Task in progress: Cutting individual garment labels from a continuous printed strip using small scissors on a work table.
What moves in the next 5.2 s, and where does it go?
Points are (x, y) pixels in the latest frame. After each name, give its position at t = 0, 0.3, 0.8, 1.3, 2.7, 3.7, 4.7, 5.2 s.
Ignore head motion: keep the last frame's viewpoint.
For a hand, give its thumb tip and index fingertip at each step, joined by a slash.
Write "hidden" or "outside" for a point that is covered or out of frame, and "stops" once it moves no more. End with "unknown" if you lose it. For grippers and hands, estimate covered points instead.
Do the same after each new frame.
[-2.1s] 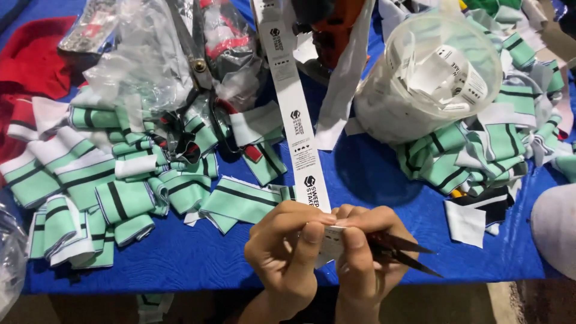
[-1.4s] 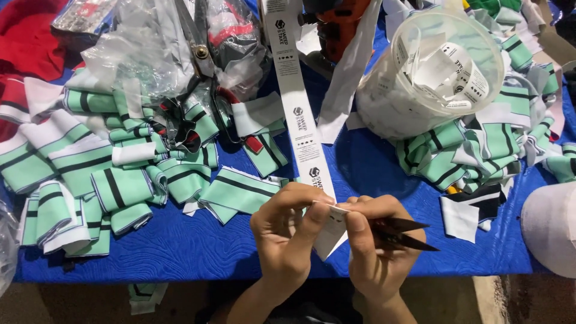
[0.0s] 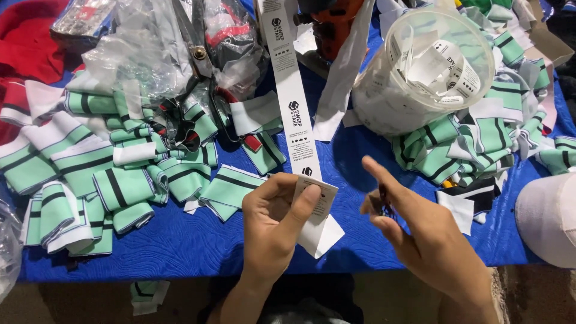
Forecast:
small black thread snips: (383, 202) (380, 199) (376, 202) (373, 201) (373, 199) (362, 198) (356, 198) (353, 197)
left hand: (315, 192)/(318, 190) (316, 192)/(318, 193) (319, 194)/(319, 196) (316, 192)/(316, 196) (332, 198)/(328, 200) (330, 198)/(331, 197) (332, 198)/(330, 199) (334, 202)/(333, 200)
right hand: (376, 221)/(370, 162) (366, 212)/(378, 167) (372, 216)/(378, 173) (370, 215)/(376, 172) (364, 211)/(372, 173) (358, 206)/(369, 176) (356, 203)/(361, 180) (354, 205)/(359, 180)

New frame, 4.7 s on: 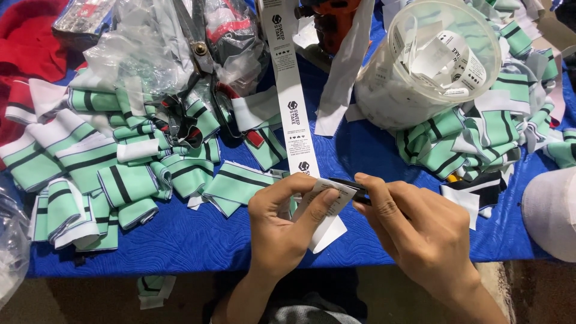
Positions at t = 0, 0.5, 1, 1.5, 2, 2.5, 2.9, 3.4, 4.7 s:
small black thread snips: (358, 192) (355, 191) (354, 191) (352, 191) (352, 192) (342, 149) (349, 155) stops
long white printed label strip: (293, 117) (294, 118) (293, 118) (294, 118) (295, 118) (282, 116) (278, 77) (280, 74) (285, 81)
single white printed label: hidden hidden hidden hidden hidden (312, 206) (307, 126) (327, 123) (320, 115)
left hand: (334, 192)/(332, 193) (336, 196)/(335, 194) (337, 197)/(338, 195) (339, 198)/(337, 198) (342, 200)/(339, 199) (319, 193)/(308, 197) (321, 126)/(307, 124) (315, 135)/(314, 119) (312, 127)/(315, 108)
right hand: (358, 197)/(363, 174) (356, 199)/(361, 174) (354, 201)/(359, 175) (355, 202)/(357, 176) (356, 200)/(359, 178) (340, 160)/(346, 133) (324, 113)/(323, 122) (360, 89)/(353, 94) (343, 105)/(325, 115)

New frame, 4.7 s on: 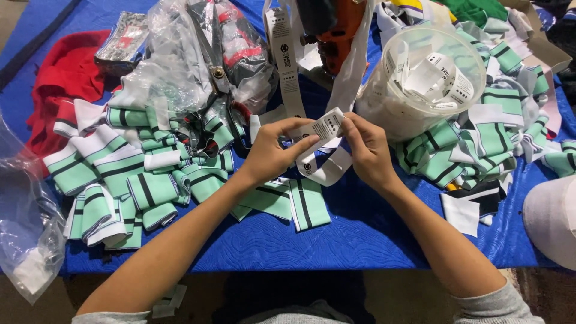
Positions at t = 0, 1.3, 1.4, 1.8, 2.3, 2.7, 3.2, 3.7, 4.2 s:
single white printed label: (324, 129) (327, 127) (328, 129) (325, 134) (312, 138) (321, 131) (454, 90) (434, 78) (444, 79)
left hand: (317, 138)/(319, 122) (315, 140)/(318, 126) (316, 140)/(320, 134) (314, 142)/(321, 134) (310, 128)/(313, 117) (312, 135)/(315, 115) (334, 202)/(330, 172) (325, 156)/(322, 126) (322, 145)/(320, 141)
right hand: (344, 119)/(329, 128) (339, 119)/(341, 109) (337, 120)/(340, 109) (329, 128)/(330, 115) (319, 143)/(310, 131) (326, 137)/(339, 109) (452, 83)/(450, 80) (420, 89)/(420, 114) (407, 128)/(378, 115)

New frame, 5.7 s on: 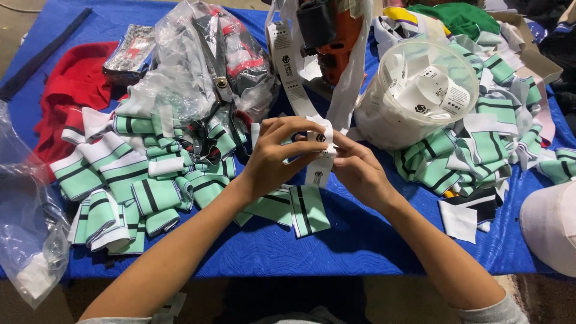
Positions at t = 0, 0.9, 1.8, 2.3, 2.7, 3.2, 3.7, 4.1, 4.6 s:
left hand: (320, 154)/(326, 147) (321, 152)/(325, 142) (318, 146)/(322, 139) (314, 141)/(319, 139) (318, 145)/(322, 144) (320, 147)/(324, 146) (321, 148)/(323, 146) (312, 136)/(314, 139) (315, 141)/(316, 143)
right hand: (334, 160)/(316, 123) (333, 141)/(333, 141) (329, 144)/(326, 141) (326, 144)/(324, 144) (322, 146)/(321, 146) (322, 146)/(323, 147) (322, 146)/(324, 149) (319, 145)/(319, 144) (321, 145)/(321, 143)

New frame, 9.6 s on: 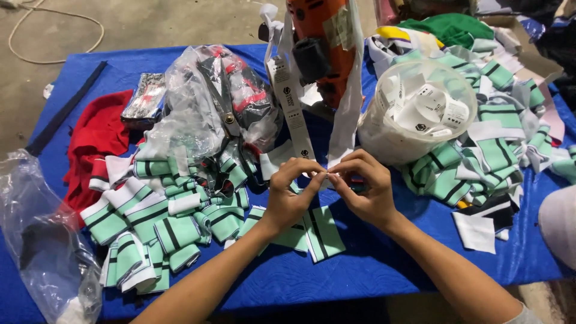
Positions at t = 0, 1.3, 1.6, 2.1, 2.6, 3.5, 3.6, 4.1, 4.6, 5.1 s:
small black thread snips: (355, 185) hidden hidden hidden hidden (341, 188) (344, 187) (360, 149) (337, 166) (332, 180)
long white printed label strip: (297, 130) (295, 130) (291, 131) (288, 133) (285, 135) (288, 151) (288, 151) (282, 136) (285, 136) (287, 135)
left hand: (326, 173)/(328, 172) (321, 171)/(323, 169) (321, 170)/(321, 167) (312, 177)/(316, 177) (310, 187)/(309, 176) (336, 252)/(339, 249) (341, 267)/(346, 262) (276, 166)/(284, 164) (299, 178)/(305, 177) (304, 180)/(308, 181)
right hand: (328, 174)/(329, 171) (328, 175)/(330, 172) (327, 172)/(328, 172) (320, 179)/(320, 180) (317, 181)/(318, 181) (342, 201)/(342, 182) (348, 197)/(343, 176) (376, 159)/(372, 145) (346, 169)/(339, 166) (317, 185)/(318, 183)

